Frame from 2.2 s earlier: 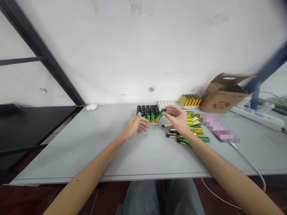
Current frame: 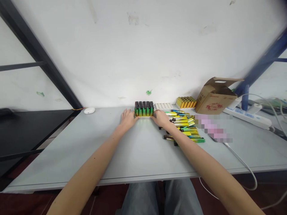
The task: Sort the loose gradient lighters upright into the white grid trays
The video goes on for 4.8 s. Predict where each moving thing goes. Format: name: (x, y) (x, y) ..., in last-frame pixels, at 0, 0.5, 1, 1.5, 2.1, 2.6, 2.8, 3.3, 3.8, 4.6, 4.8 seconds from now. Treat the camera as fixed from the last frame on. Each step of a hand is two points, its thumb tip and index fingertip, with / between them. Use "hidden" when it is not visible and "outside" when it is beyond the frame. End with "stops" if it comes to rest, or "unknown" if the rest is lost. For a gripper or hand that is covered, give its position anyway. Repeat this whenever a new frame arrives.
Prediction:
green-yellow gradient lighter: (152, 111) (150, 106) stops
white grid tray: (163, 106) (163, 106) (164, 106) (161, 110) (147, 119) (148, 121) (147, 122) (146, 123) stops
pile of loose gradient lighters: (184, 127) (184, 127) (184, 127) (184, 127) (184, 127) (184, 127) (183, 127) (183, 126) (179, 123) stops
left hand: (139, 117)/(135, 115) (139, 111)/(135, 109) (139, 115)/(135, 112) (140, 122)/(137, 119) (141, 120)/(140, 115) (139, 128)/(143, 123) (138, 128)/(142, 125) (137, 128)/(141, 126) (138, 125)/(138, 127) (142, 128)/(141, 119) (143, 131)/(141, 120)
right hand: (152, 116)/(154, 116) (150, 110)/(152, 110) (155, 113)/(158, 108) (159, 117)/(160, 114) (151, 123)/(147, 121) (162, 131)/(159, 121) (172, 149)/(166, 127) (169, 141)/(164, 127) (161, 128)/(159, 121) (173, 107)/(170, 109) (185, 104)/(179, 106)

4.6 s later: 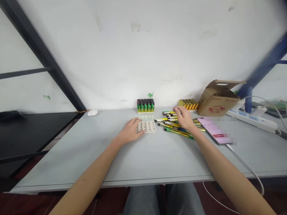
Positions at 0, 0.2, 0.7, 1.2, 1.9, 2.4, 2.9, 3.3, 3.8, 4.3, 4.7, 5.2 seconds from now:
white grid tray: (147, 127) (147, 126) (147, 127) (147, 127) (145, 127) (146, 128) (148, 129) (148, 129) (148, 130) (151, 130) stops
silver-yellow gradient lighter: hidden hidden hidden (178, 118) (194, 110) (180, 113) (171, 119) (172, 120) (177, 117) (164, 121) (152, 127) (133, 119)
left hand: (144, 130)/(143, 121) (145, 133)/(143, 122) (146, 134)/(143, 122) (146, 134)/(144, 122) (143, 134)/(139, 123) (143, 136)/(140, 123) (145, 137)/(142, 125) (145, 137)/(142, 125) (145, 138)/(142, 125) (151, 136)/(149, 122) (155, 131)/(153, 132) (135, 116)/(139, 119)
right hand: (175, 110)/(172, 111) (187, 106)/(181, 108) (175, 118)/(175, 115) (174, 117)/(175, 116) (197, 100)/(194, 104) (183, 107)/(175, 105) (174, 112)/(162, 110) (172, 112)/(168, 115) (178, 110)/(175, 116) (164, 117)/(163, 116) (157, 126)/(154, 122) (170, 111)/(165, 117)

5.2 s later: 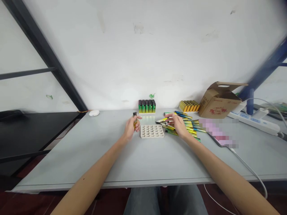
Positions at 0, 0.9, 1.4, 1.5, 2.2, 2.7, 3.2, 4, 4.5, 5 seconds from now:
silver-yellow gradient lighter: (135, 120) (138, 124) (139, 125) (139, 125) (140, 122) (137, 120) (141, 123) stops
left hand: (137, 116)/(140, 120) (138, 120)/(139, 123) (139, 119)/(140, 123) (139, 119)/(141, 123) (141, 118)/(143, 119) (141, 117)/(140, 119) (145, 121)/(143, 124) (145, 123)/(143, 126) (145, 124)/(144, 128) (145, 125)/(143, 128)
right hand: (172, 113)/(167, 118) (172, 114)/(164, 119) (171, 114)/(164, 119) (171, 114)/(164, 119) (171, 115)/(163, 120) (158, 132)/(156, 128) (158, 139)/(153, 134) (157, 139)/(153, 134) (162, 127)/(159, 123) (160, 121)/(158, 121)

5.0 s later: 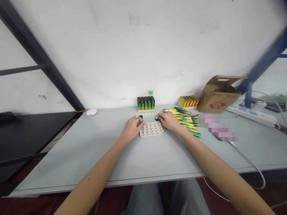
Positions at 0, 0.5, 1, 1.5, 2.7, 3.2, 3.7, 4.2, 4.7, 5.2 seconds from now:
silver-yellow gradient lighter: (161, 119) (161, 119) (162, 113) (152, 120) (144, 123) (143, 125) (143, 126) (143, 126) stops
left hand: (144, 123)/(143, 126) (144, 122)/(143, 126) (134, 116)/(134, 112) (155, 126)/(154, 125) (143, 114)/(146, 124) (142, 114)/(148, 125) (143, 117)/(145, 127) (144, 120)/(145, 125) (145, 120)/(146, 127) (146, 120)/(147, 127)
right hand: (160, 117)/(157, 117) (159, 116)/(157, 117) (163, 110)/(159, 110) (157, 121)/(153, 118) (175, 104)/(160, 107) (159, 119)/(157, 117) (157, 123)/(155, 119) stops

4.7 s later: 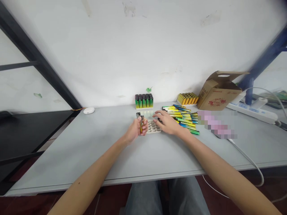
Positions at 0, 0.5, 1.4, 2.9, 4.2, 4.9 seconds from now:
silver-yellow gradient lighter: (141, 125) (142, 126) (146, 124) (152, 111) (142, 114) (142, 114)
left hand: (143, 118)/(144, 125) (143, 118)/(144, 125) (150, 120)/(153, 122) (129, 109)/(132, 110) (144, 133)/(141, 120) (142, 125)/(135, 116)
right hand: (155, 121)/(153, 118) (155, 121)/(153, 118) (165, 106)/(155, 107) (157, 111)/(160, 108) (165, 114)/(166, 112) (165, 104)/(160, 104)

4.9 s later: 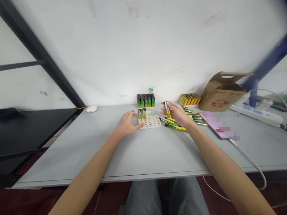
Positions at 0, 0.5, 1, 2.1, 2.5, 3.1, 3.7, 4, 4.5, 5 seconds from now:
silver-yellow gradient lighter: (167, 110) (165, 113) (154, 119) (140, 121) (141, 122) (140, 122) (141, 122) (141, 123) (146, 121) (147, 122)
left hand: (143, 124)/(137, 116) (132, 116)/(131, 121) (153, 124)/(156, 124) (138, 111)/(142, 122) (140, 113)/(143, 122) (141, 116)/(142, 121) (140, 114)/(142, 121) (140, 112)/(144, 121) (151, 120)/(151, 120) (152, 123)/(153, 123)
right hand: (167, 104)/(162, 104) (166, 106)/(156, 109) (155, 116)/(152, 113) (164, 104)/(157, 110) (164, 103)/(156, 110) (165, 104)/(156, 111) (165, 104)/(156, 111) (165, 104)/(156, 111) (165, 104)/(156, 110) (152, 116)/(149, 113)

